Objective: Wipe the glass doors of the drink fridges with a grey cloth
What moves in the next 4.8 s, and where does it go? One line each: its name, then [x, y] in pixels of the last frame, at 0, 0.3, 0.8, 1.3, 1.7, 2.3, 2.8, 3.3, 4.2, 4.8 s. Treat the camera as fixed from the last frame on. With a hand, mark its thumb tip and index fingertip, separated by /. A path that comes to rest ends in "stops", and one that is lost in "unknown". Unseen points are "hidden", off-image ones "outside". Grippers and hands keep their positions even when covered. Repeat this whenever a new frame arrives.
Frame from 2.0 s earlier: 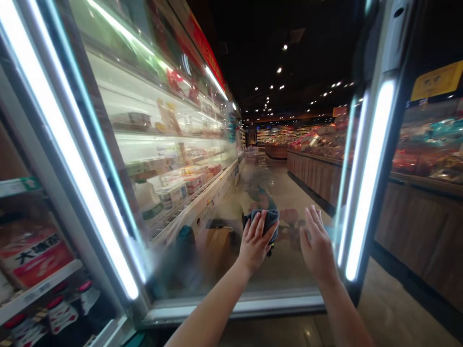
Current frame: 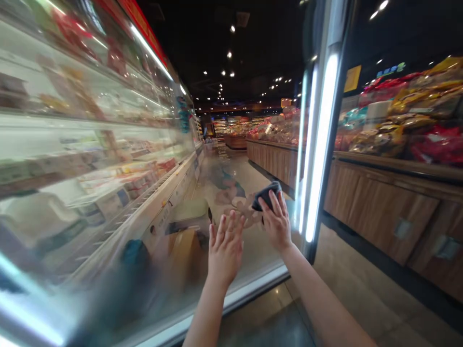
dark grey cloth: [268, 197] [280, 209] [295, 195] [300, 185] [300, 188] [315, 196] [323, 147] [310, 233] [299, 210] [278, 223]
left hand: [241, 240]/[244, 218] [242, 239]/[245, 217] [243, 239]/[245, 217] [244, 239]/[244, 218] [242, 240]/[244, 220] [244, 240]/[244, 220] [251, 246]/[256, 228] [257, 261]/[264, 241] [253, 253]/[257, 233] [247, 255]/[250, 234]
right hand: [267, 215]/[261, 201] [279, 217]/[279, 202] [296, 204]/[293, 187] [301, 194]/[294, 181] [301, 197]/[295, 184] [315, 211]/[306, 197] [323, 163]/[313, 147] [310, 245]/[301, 232] [298, 222]/[297, 207] [284, 231]/[277, 219]

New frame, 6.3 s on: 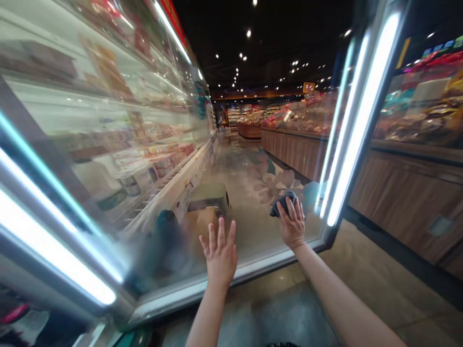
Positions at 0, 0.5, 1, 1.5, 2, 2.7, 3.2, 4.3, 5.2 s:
dark grey cloth: [285, 204] [271, 208] [259, 212] [245, 217] [230, 225] [183, 243] [166, 245] [143, 257] [122, 268]
left hand: [234, 246]/[234, 225] [229, 251]/[227, 229] [217, 258]/[213, 235] [205, 261]/[193, 240] [190, 270]/[175, 250] [170, 288]/[154, 266] [166, 294]/[149, 269] [141, 314]/[113, 293] [130, 336]/[107, 313]
right hand: [279, 217]/[273, 205] [265, 220]/[257, 210] [251, 224]/[240, 217] [238, 231]/[225, 226] [226, 239]/[208, 235] [184, 256]/[159, 254] [167, 259]/[143, 262] [133, 282]/[109, 286] [102, 293]/[91, 292]

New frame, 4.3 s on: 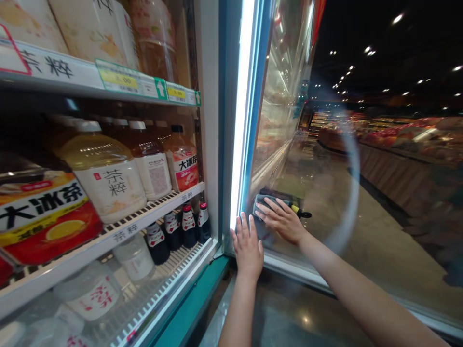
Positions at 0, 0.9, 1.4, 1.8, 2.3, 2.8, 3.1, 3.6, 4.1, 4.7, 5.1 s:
dark grey cloth: [276, 204] [257, 204] [261, 215] [278, 221] [298, 223] [326, 229] [315, 235] [344, 241] [377, 243] [425, 261] [442, 272]
left hand: [255, 241]/[250, 216] [243, 249]/[236, 226] [242, 251]/[236, 227] [246, 253]/[243, 229] [258, 250]/[254, 227] [277, 249]/[271, 226] [287, 247]/[282, 226] [311, 253]/[315, 230] [330, 261]/[340, 239] [347, 264]/[360, 244] [360, 270]/[376, 250]
right hand: [264, 217]/[254, 210] [245, 212]/[240, 208] [254, 230]/[245, 222] [274, 238]/[263, 230] [291, 237]/[280, 227] [316, 243]/[308, 230] [311, 247]/[301, 235] [338, 252]/[326, 240] [366, 256]/[358, 240] [398, 264]/[424, 255] [418, 272]/[452, 266]

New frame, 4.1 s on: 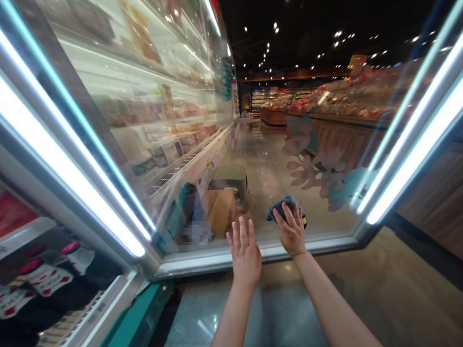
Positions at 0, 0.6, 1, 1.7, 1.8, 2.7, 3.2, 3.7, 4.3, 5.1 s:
dark grey cloth: [286, 209] [317, 210] [328, 214] [334, 213] [343, 203] [350, 208] [327, 245] [332, 238] [312, 233] [287, 240]
left hand: [253, 246]/[251, 223] [267, 241]/[268, 220] [279, 240]/[281, 219] [285, 242]/[290, 222] [287, 242]/[294, 223] [288, 241]/[295, 222] [284, 241]/[294, 223] [284, 242]/[293, 224] [244, 262]/[254, 242] [217, 265]/[226, 246]
right hand: [281, 224]/[270, 214] [304, 220]/[314, 207] [317, 220]/[332, 207] [331, 215]/[352, 204] [337, 211]/[354, 198] [345, 214]/[358, 201] [335, 230]/[336, 223] [338, 229]/[343, 223] [308, 231]/[329, 228] [285, 242]/[283, 233]

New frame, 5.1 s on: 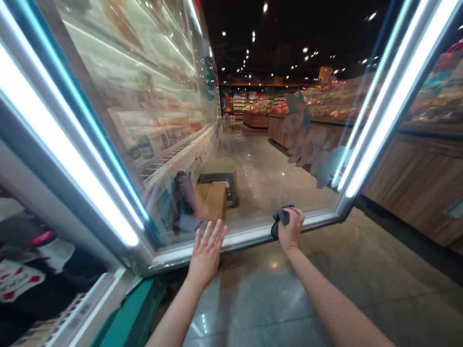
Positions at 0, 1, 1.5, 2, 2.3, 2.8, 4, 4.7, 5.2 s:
dark grey cloth: [283, 218] [253, 225] [223, 234] [199, 240] [208, 242] [179, 244] [224, 246] [245, 241] [285, 228]
left hand: [217, 250]/[226, 228] [194, 262]/[199, 239] [176, 275]/[175, 250] [167, 283]/[168, 256] [154, 295]/[155, 266] [153, 295]/[157, 266] unknown
right hand: [281, 220]/[279, 211] [250, 235]/[236, 240] [221, 246]/[207, 253] [195, 257]/[183, 262] [206, 254]/[191, 260] [175, 265]/[161, 266] [222, 254]/[209, 257] [246, 249]/[232, 252] [284, 238]/[274, 237]

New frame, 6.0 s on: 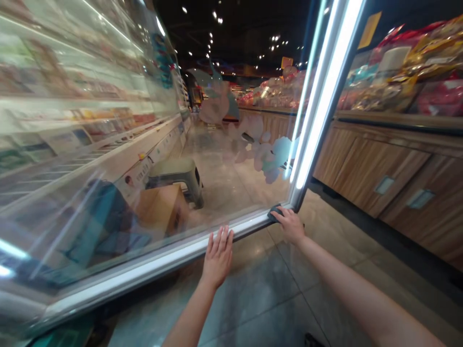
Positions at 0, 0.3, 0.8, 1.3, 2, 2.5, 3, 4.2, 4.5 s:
dark grey cloth: [278, 213] [278, 212] [299, 212] [300, 193] [279, 183] [257, 187] [229, 193] [39, 288] [92, 286]
right hand: [285, 222]/[272, 211] [285, 221]/[273, 209] [301, 212]/[308, 200] [300, 194]/[304, 179] [275, 192]/[278, 175] [252, 199]/[251, 182] [231, 204]/[218, 194] [29, 316]/outside [79, 322]/[49, 337]

